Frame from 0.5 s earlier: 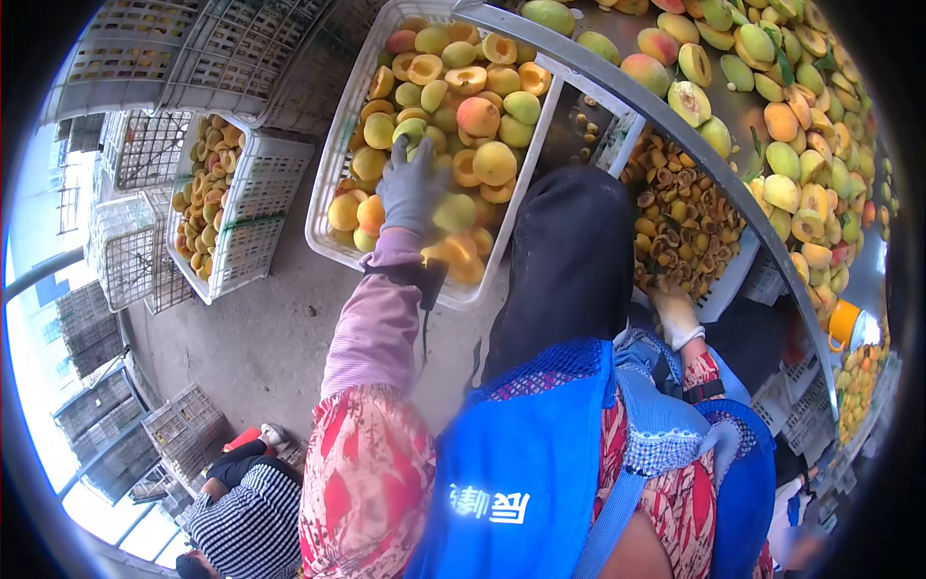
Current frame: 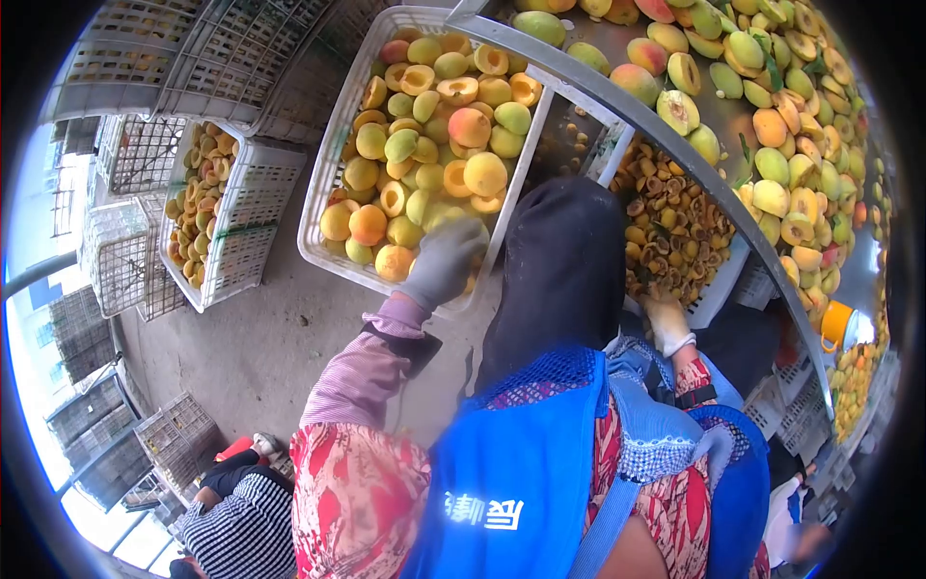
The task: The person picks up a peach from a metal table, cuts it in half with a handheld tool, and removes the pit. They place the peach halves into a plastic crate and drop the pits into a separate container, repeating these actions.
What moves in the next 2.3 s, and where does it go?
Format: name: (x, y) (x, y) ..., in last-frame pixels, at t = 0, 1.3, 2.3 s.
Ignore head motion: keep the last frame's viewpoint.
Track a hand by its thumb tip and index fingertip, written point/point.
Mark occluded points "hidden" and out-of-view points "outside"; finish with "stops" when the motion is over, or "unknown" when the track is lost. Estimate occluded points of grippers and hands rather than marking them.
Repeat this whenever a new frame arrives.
left hand: (468, 254)/(484, 235) (465, 312)/(473, 291) (491, 111)/(475, 76)

